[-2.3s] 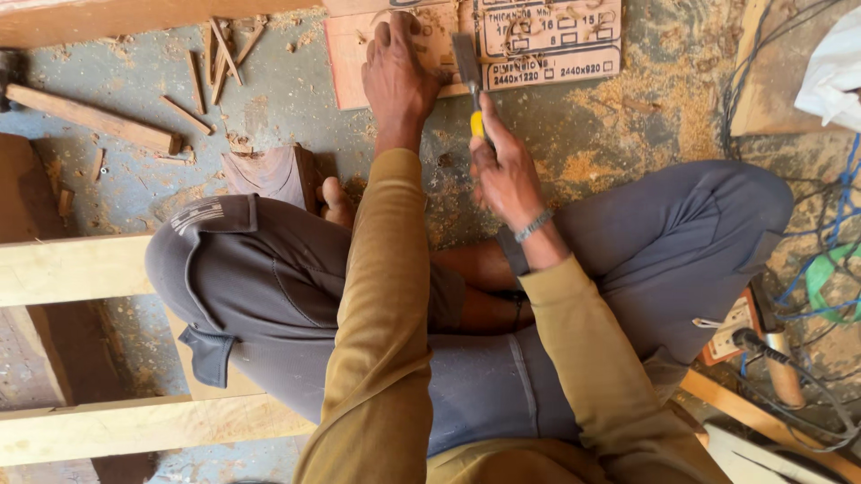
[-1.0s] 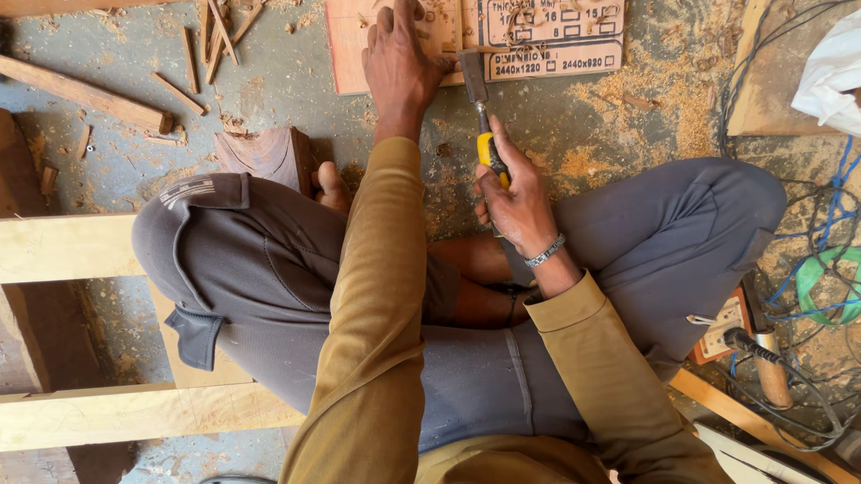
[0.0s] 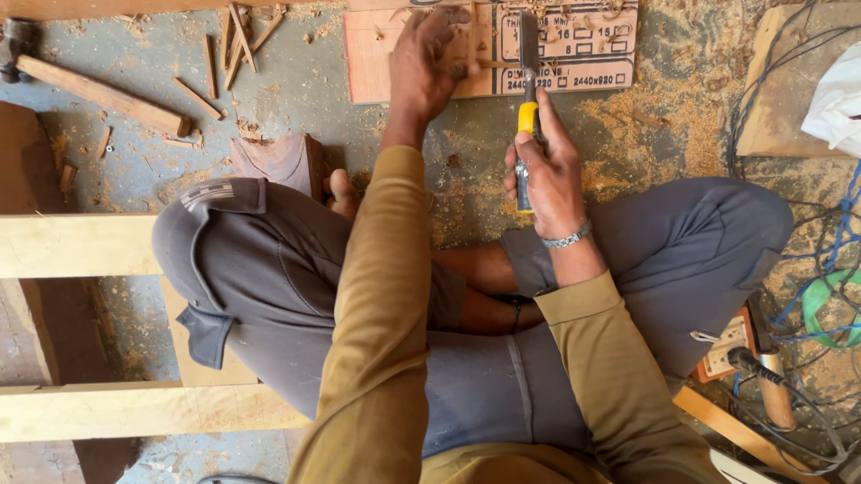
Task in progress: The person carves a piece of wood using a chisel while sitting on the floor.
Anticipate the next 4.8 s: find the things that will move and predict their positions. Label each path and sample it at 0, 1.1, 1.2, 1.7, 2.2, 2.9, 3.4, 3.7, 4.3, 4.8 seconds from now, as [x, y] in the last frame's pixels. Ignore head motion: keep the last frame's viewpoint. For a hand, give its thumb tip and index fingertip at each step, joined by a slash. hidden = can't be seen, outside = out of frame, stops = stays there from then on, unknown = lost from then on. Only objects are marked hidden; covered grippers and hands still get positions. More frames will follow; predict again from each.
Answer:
yellow-handled chisel: [527, 110] [519, 111] [519, 110] [531, 97] [535, 95] stops
thin wooden stick: [474, 40] [449, 29] [450, 32] [494, 82] [498, 85] [484, 70] [465, 45] [464, 39] [451, 16] [455, 18]
left hand: [473, 62]/[458, 20] outside outside [487, 44]/[500, 34] [499, 68]/[509, 38] [475, 46]/[484, 20] [446, 26]/[453, 10] [438, 21]/[443, 10] [431, 7]/outside [439, 17]/outside
right hand: [516, 138]/[539, 88] [511, 133]/[529, 84] [511, 134]/[529, 84] [499, 118]/[517, 96] [492, 120]/[526, 95] [507, 118]/[528, 96] [509, 117]/[531, 96] [509, 118]/[530, 98] stops

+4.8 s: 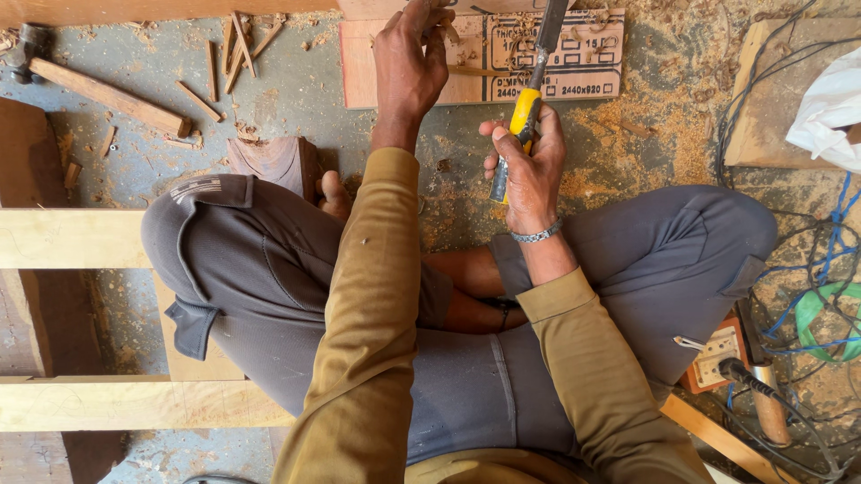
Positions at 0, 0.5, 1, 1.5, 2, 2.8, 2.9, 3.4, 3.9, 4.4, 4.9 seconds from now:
yellow-handled chisel: [529, 102] [527, 103] [525, 105] [523, 105] [523, 104] [492, 119] [489, 121] [487, 118] [490, 119] [477, 106] [502, 100]
thin wooden stick: [448, 30] [447, 26] [449, 24] [444, 27] [462, 43] [468, 56] [467, 59] [468, 67] [467, 75] [463, 64] [466, 54]
left hand: [433, 28]/[444, 5] [445, 14]/[451, 11] [452, 13]/[447, 20] [421, 28]/[428, 30] [458, 63]/[439, 83] [476, 82]/[448, 81] [474, 82]/[447, 80] [473, 80]/[448, 78] [471, 83]/[447, 80] [462, 80]/[442, 78] [469, 79]/[438, 78]
right hand: [498, 126]/[515, 109] [496, 127]/[513, 110] [495, 129]/[512, 110] [493, 129]/[510, 109] [497, 130]/[511, 108] [482, 149]/[503, 89] [480, 147]/[497, 89] [479, 136]/[494, 89] [481, 138]/[495, 91] [469, 126]/[485, 77] [497, 111]/[509, 75]

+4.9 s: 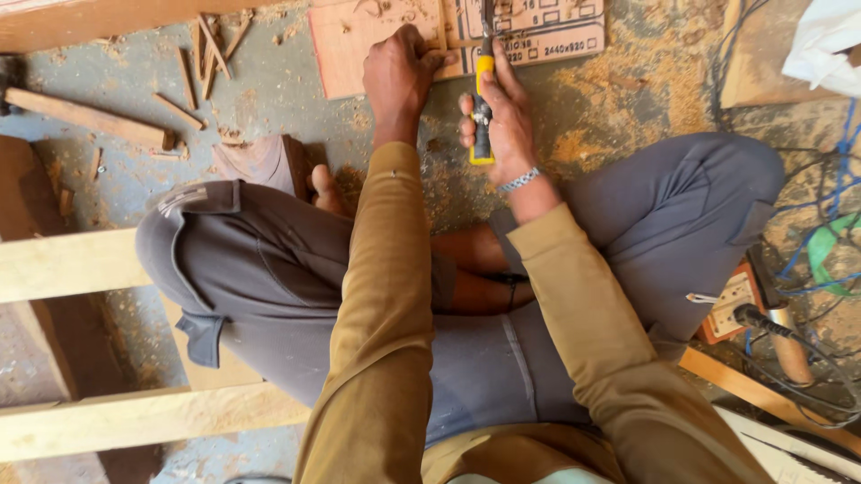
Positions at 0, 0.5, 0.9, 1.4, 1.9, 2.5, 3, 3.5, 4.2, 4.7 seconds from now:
yellow-handled chisel: [484, 70] [470, 101] [463, 72] [506, 62] [518, 83] [486, 113] [469, 111] [461, 77] [495, 63] [511, 101]
thin wooden stick: [443, 27] [440, 37] [444, 37] [441, 19] [427, 7] [439, 26] [439, 24] [436, 25] [432, 5] [440, 12]
left hand: [449, 54]/[417, 56] [446, 53]/[422, 55] [449, 53]/[425, 55] [443, 44]/[427, 34] [425, 37]/[425, 24] [446, 60]/[401, 11] [442, 63]/[389, 6] [447, 62]/[393, 2] [432, 35]/[421, 16] [434, 52]/[443, 32]
right hand: [480, 82]/[489, 44] [464, 116]/[472, 65] [461, 102]/[469, 48] [503, 63]/[509, 27] [510, 100]/[528, 50] [481, 138]/[489, 79] [465, 129]/[471, 75] [463, 104]/[468, 49] [494, 76]/[501, 32] [507, 125]/[520, 67]

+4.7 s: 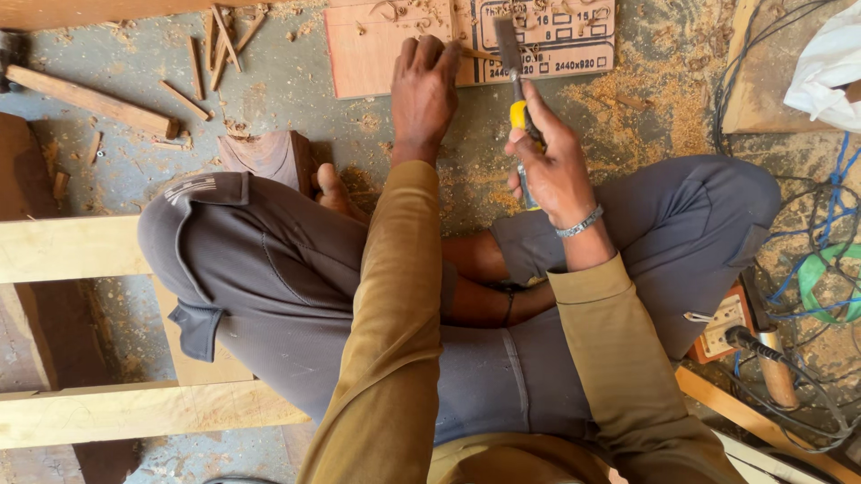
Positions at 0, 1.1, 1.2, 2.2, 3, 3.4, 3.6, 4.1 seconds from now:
yellow-handled chisel: [519, 113] [490, 142] [487, 139] [474, 114] [480, 105] stops
thin wooden stick: [453, 21] [460, 37] [460, 37] [450, 41] [455, 38] stops
left hand: [445, 60]/[455, 41] [456, 65]/[428, 14] [455, 67]/[427, 16] [444, 64]/[421, 7] [462, 66]/[422, 4] [451, 68]/[420, 3] stops
right hand: [514, 136]/[530, 81] [486, 166]/[494, 113] [483, 160]/[492, 107] [478, 140]/[485, 86] [483, 126]/[491, 67] [479, 131]/[485, 75] [487, 127]/[492, 70] [479, 119]/[484, 62]

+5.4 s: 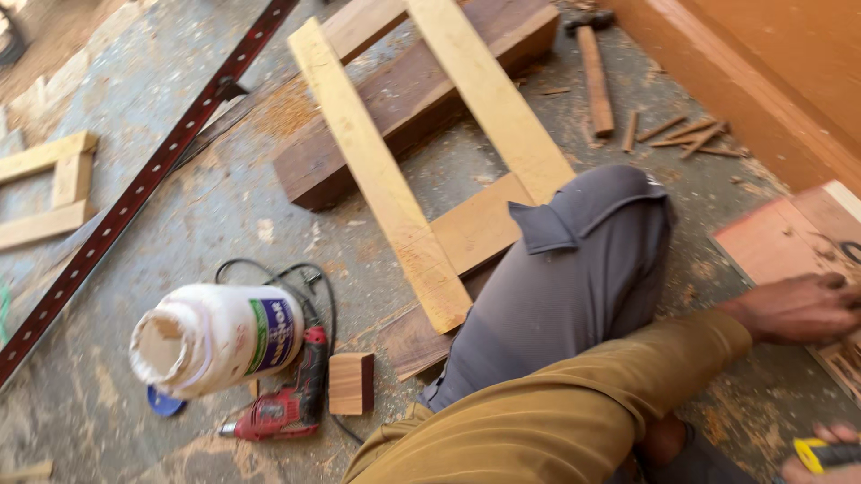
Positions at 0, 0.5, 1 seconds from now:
yellow-handled chisel: [831, 456] outside outside
left hand: [855, 327]/outside [834, 348]/[845, 342] [830, 312]/outside

